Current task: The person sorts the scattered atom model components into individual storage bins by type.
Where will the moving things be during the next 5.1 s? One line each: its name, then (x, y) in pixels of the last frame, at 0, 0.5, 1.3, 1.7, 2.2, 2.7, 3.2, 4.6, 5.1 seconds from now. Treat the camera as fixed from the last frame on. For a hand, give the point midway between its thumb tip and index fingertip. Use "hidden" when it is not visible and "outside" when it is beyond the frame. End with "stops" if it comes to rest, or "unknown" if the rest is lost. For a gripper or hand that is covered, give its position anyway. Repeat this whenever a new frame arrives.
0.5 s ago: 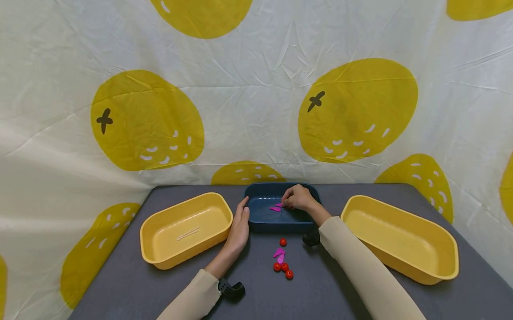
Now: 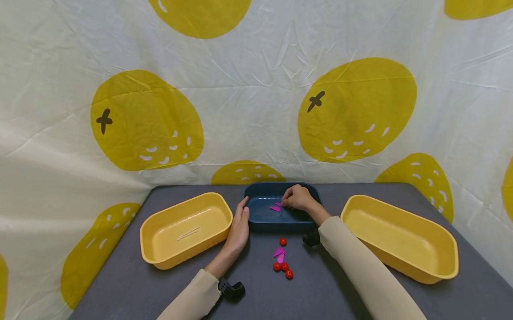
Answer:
right hand: (287, 205) (290, 202) (290, 219) (291, 238) (288, 255) (287, 259) (289, 261) (290, 258) (289, 256)

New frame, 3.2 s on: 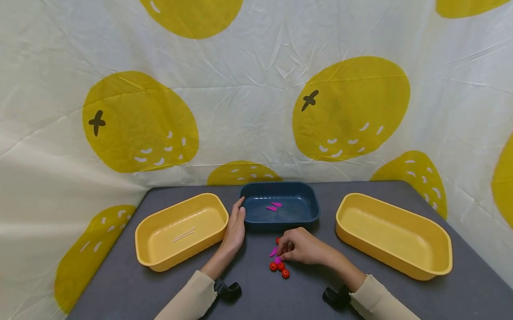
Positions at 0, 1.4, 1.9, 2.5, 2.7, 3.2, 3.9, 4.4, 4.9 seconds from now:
magenta plastic orbital lobe: (277, 260) (277, 254) (277, 251) (278, 240) (277, 231) (271, 211) (266, 204) (266, 203) (267, 209)
right hand: (285, 260) (286, 256) (285, 255) (285, 244) (285, 236) (279, 216) (275, 207) (275, 205) (276, 211)

